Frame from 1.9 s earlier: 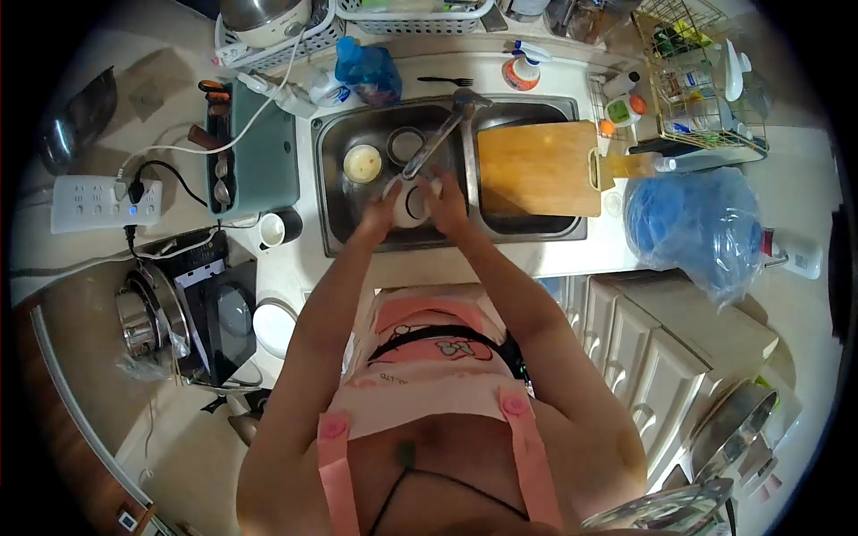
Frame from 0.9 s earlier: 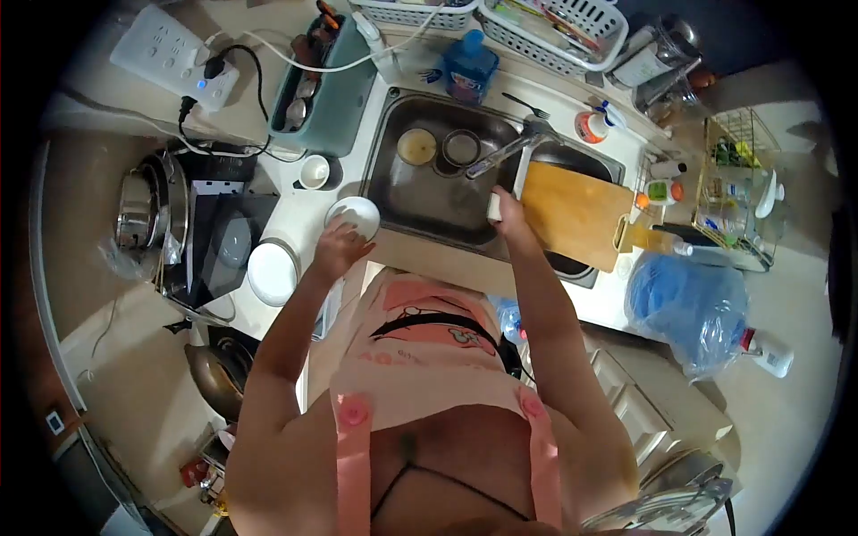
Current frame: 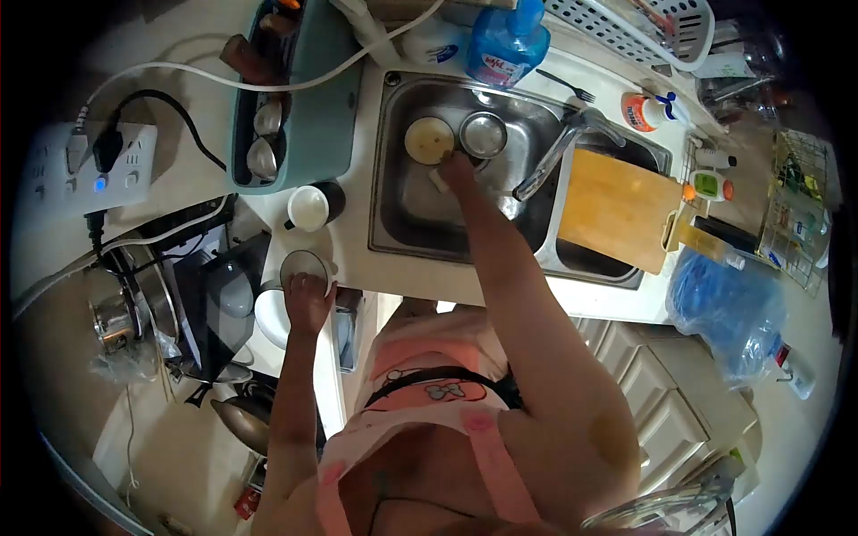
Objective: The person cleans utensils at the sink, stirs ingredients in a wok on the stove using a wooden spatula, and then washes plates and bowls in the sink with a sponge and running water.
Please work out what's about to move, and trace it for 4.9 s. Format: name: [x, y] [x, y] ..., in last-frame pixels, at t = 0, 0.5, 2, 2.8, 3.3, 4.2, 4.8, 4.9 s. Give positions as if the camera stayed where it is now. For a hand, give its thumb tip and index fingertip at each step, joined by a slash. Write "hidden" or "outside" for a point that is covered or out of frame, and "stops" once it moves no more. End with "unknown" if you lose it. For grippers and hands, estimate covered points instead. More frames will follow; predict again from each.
small white bowl with dark foot ring: [429, 139] [490, 189] [509, 229] [509, 254] [497, 235] [499, 211] [493, 244] [491, 243]
pale yellow sponge: [440, 178] [494, 237] [540, 229] [524, 224] [515, 222] [521, 203] [490, 226] [488, 223]
left hand: [335, 283]/[322, 287] [362, 299]/[345, 294] [495, 245]/[492, 221] [490, 240]/[495, 222] [479, 242]/[479, 214] [472, 210]/[467, 189] [477, 227]/[478, 211] [479, 223]/[480, 206]
right hand: [442, 155]/[445, 158] [498, 210]/[504, 215] [531, 222]/[561, 188] [505, 235]/[497, 216] [501, 226]/[516, 220] [506, 211]/[518, 201] [492, 227]/[496, 211] [494, 224]/[499, 206]

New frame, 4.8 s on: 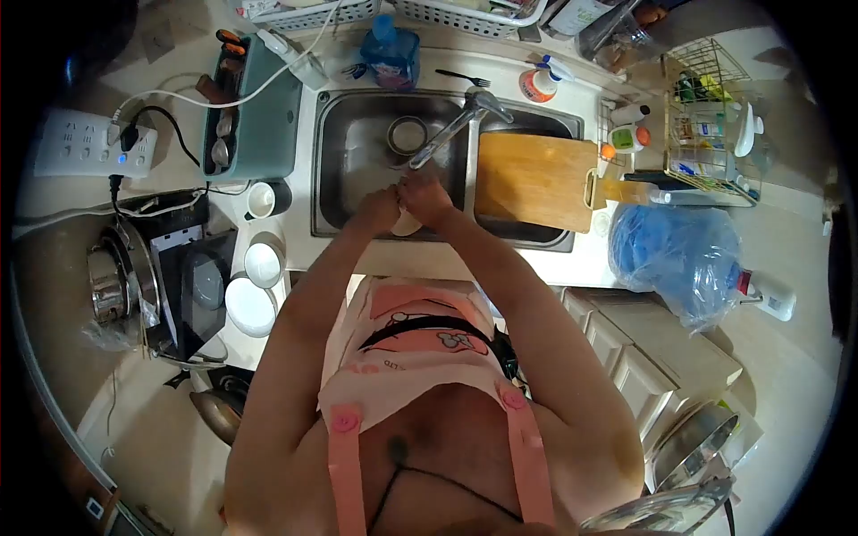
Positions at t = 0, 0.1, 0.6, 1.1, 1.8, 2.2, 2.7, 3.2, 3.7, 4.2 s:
small white bowl with dark foot ring: [406, 214] [405, 214] [402, 199] [403, 186] [401, 211] [387, 178] [387, 162] [364, 182] [410, 178] [416, 175]
pale yellow sponge: [402, 200] [401, 198] [417, 186] [402, 197] [402, 190] [431, 182] [440, 190] [460, 159] [481, 126] [447, 162]
left hand: [393, 203]/[395, 191] [394, 200]/[395, 186] [393, 190]/[385, 177] [385, 187]/[387, 169] [390, 198]/[387, 187] [372, 182]/[368, 160] [364, 178]/[374, 143] [352, 192]/[345, 180] [395, 189]/[394, 174] [406, 190]/[400, 169]
right hand: [404, 200]/[406, 186] [407, 199]/[409, 182] [408, 196]/[420, 192] [394, 190]/[401, 203] [407, 198]/[414, 177] [425, 185]/[434, 181] [439, 180]/[436, 177] [413, 171]/[419, 177] [499, 111]/[506, 106] [444, 157]/[463, 147]

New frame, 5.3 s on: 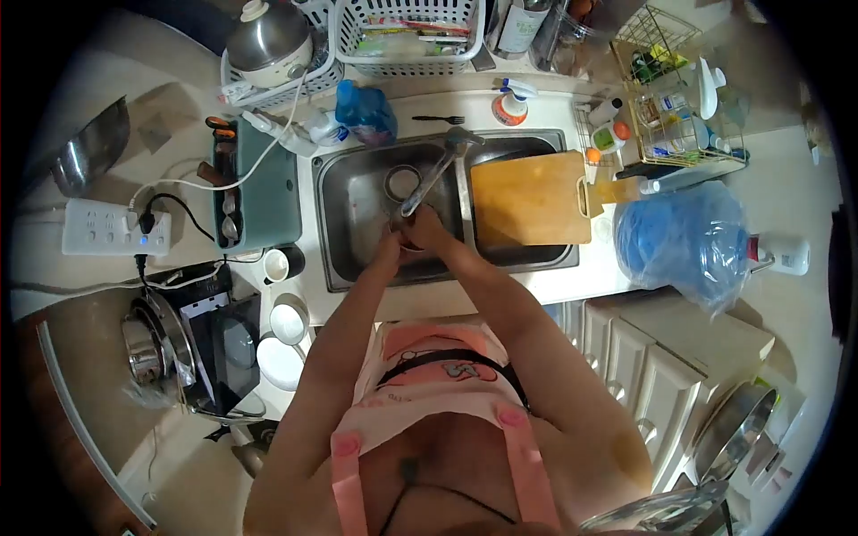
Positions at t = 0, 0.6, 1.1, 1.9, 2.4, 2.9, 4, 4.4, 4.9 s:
small white bowl with dark foot ring: [413, 234] [416, 235] [413, 232] [397, 218] [406, 232] [408, 238] [416, 235] [436, 215] [417, 246]
pale yellow sponge: hidden hidden hidden [440, 230] [436, 213] [433, 247] hidden hidden hidden
left hand: [403, 233]/[396, 218] [408, 235]/[405, 222] [405, 228]/[405, 219] [385, 231]/[381, 214] [393, 241]/[401, 239] [387, 232]/[388, 215] [401, 241]/[388, 224] [428, 255]/[416, 234] [401, 242]/[398, 230]
right hand: [398, 225]/[402, 216] [406, 225]/[410, 218] [404, 224]/[407, 218] [436, 222]/[443, 221] [431, 220]/[438, 211] [421, 237]/[434, 226] [436, 227]/[433, 210] [458, 215]/[446, 196] [426, 230]/[425, 217]

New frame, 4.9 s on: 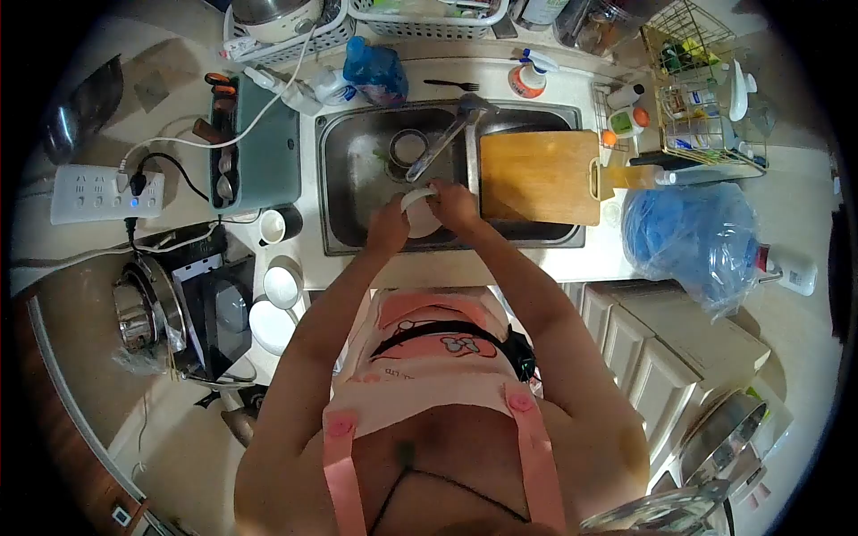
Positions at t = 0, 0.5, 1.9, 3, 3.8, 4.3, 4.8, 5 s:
small white bowl with dark foot ring: [421, 213] [407, 218] [418, 205] [415, 210] [413, 201] [411, 202] [404, 190] [403, 188]
left hand: [404, 208]/[401, 195] [394, 227]/[394, 226] [397, 192]/[397, 193] [428, 209]/[424, 202] [419, 207]/[417, 197] [416, 205]/[414, 194] [406, 186]/[405, 179] [412, 188]/[407, 184]
right hand: [431, 197]/[431, 184] [420, 209]/[424, 209] [425, 183]/[434, 179] [420, 183]/[438, 172] [409, 181]/[415, 168] [398, 191]/[408, 172] [433, 179]/[414, 183] [423, 189]/[418, 194]

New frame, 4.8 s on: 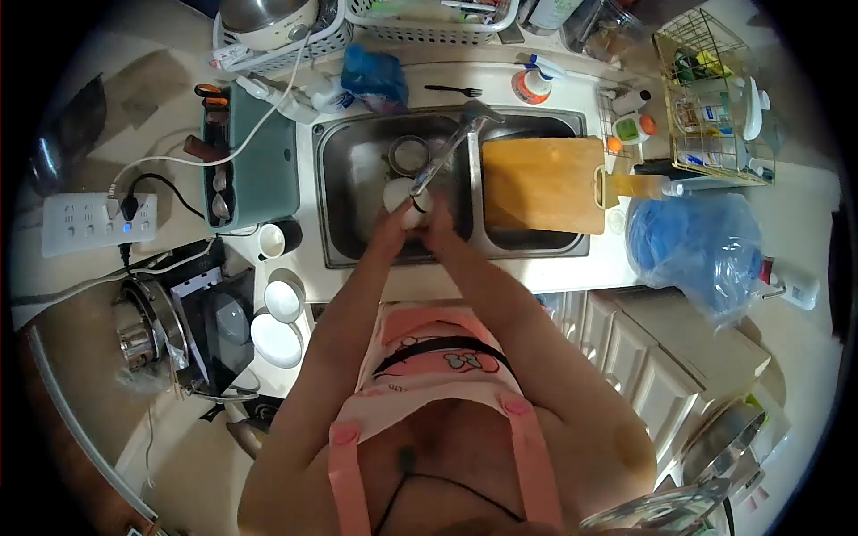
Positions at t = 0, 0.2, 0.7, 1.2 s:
left hand: [408, 200]/[407, 191] [414, 200]/[409, 195] [419, 205]/[422, 197] [391, 192]/[400, 189]
right hand: [436, 190]/[416, 195] [426, 202]/[420, 205] [420, 217]/[434, 189] [404, 217]/[412, 201]

